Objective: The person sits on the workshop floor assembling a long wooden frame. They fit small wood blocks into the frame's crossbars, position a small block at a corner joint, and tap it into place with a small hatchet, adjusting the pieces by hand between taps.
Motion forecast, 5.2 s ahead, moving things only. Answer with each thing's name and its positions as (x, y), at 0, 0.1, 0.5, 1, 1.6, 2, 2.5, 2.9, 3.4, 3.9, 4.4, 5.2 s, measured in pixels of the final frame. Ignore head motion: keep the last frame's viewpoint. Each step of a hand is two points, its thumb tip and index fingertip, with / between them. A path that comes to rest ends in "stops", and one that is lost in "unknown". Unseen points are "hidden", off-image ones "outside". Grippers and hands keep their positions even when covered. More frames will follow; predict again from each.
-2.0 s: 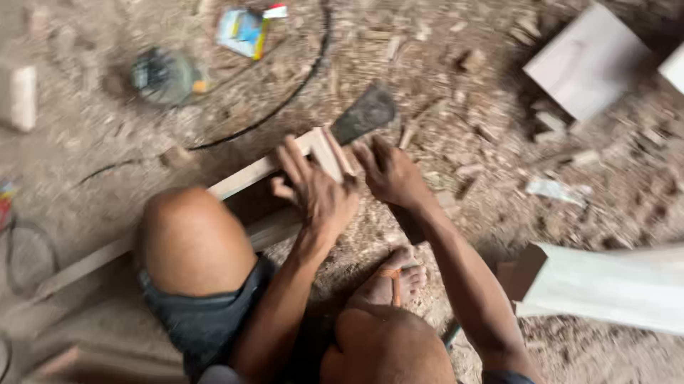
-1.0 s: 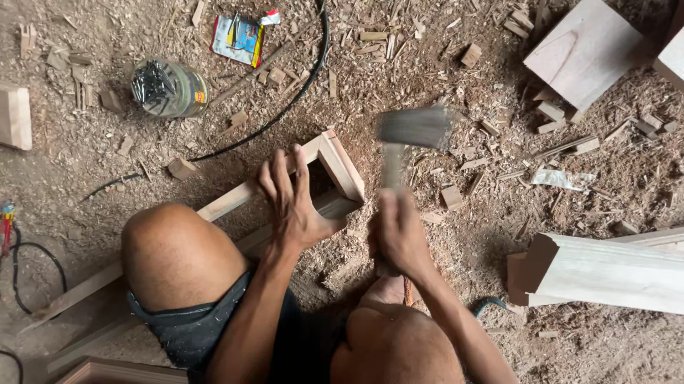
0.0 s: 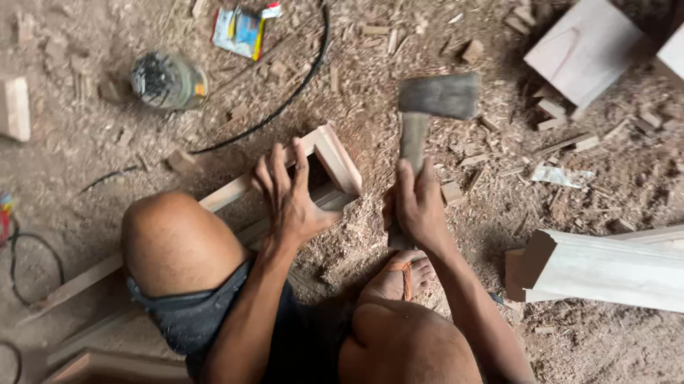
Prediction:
small hatchet with wooden handle: (417, 130) (355, 152) (368, 150) (371, 138) (352, 141) (342, 148) (333, 157) (323, 173) (322, 169) (338, 151) (327, 166) (351, 178)
long wooden frame: (219, 213) (218, 215) (216, 214) (217, 211) (217, 213) (227, 213) (228, 209) (234, 207) (251, 198) (251, 200) (244, 203) (233, 207)
left hand: (335, 204)/(293, 139) (332, 205)/(292, 138) (334, 205)/(294, 137) (335, 205)/(290, 135) (341, 211)/(293, 136) (337, 205)/(289, 132) (341, 204)/(291, 129) (341, 199)/(284, 132) (322, 188)/(282, 137) (304, 173)/(284, 136) (304, 166)/(284, 134) (295, 178)/(284, 134)
right hand: (404, 161)/(398, 173) (365, 187)/(362, 194) (371, 183)/(376, 200) (386, 171)/(380, 179) (389, 163)/(385, 169) (386, 155)/(385, 171) (373, 165)/(374, 179) (369, 179)/(368, 186) (365, 159)/(366, 170) (380, 147)/(386, 163) (367, 168)/(374, 175) (379, 200)/(386, 193)

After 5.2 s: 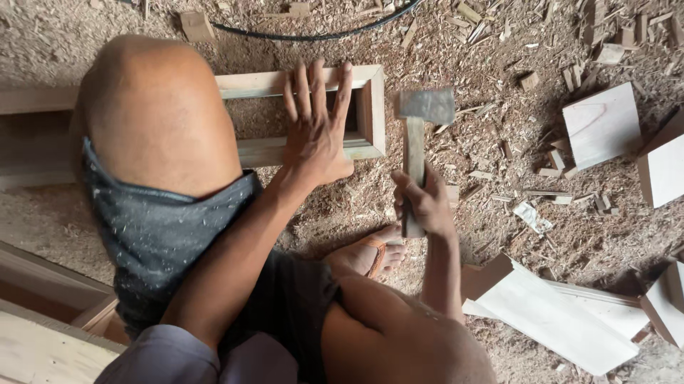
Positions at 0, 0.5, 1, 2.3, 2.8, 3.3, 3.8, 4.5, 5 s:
small hatchet with wooden handle: (417, 139) (415, 163) (411, 166) (420, 161) stops
long wooden frame: (237, 115) (186, 128) (210, 122) (219, 93) (178, 119) (176, 120) (170, 123) stops
left hand: (317, 118)/(343, 65) (324, 140)/(339, 68) (319, 180)/(340, 90) (317, 323)/(374, 248) (357, 163)/(332, 63) (349, 166)/(342, 69) (344, 136)/(330, 67) outside outside
right hand: (398, 177)/(402, 174) (385, 189)/(390, 191) (379, 192)/(384, 198) (411, 171)/(414, 188) (354, 111)/(375, 35) (360, 115)/(367, 61) (393, 106)/(412, 74) (411, 200)/(415, 196) (408, 205)/(412, 198)

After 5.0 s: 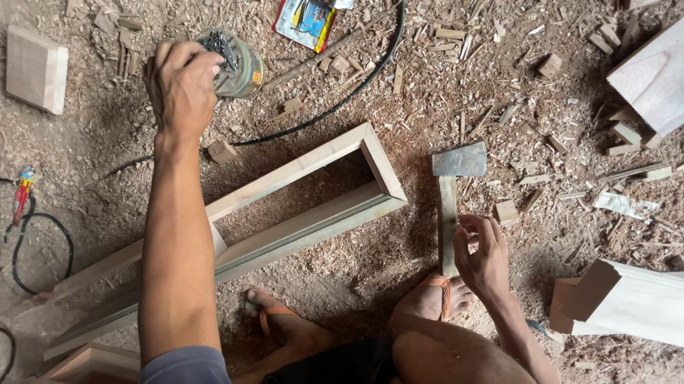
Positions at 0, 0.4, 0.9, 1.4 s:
long wooden frame: (227, 233) (227, 233) (227, 233) (336, 179)
left hand: (212, 62)/(223, 57) (212, 63)/(213, 55) (358, 145)/(362, 138) (383, 161)/(387, 155)
right hand: (459, 231)/(462, 222) (459, 234)/(462, 223) (420, 214)/(439, 217) (425, 208)/(438, 209)

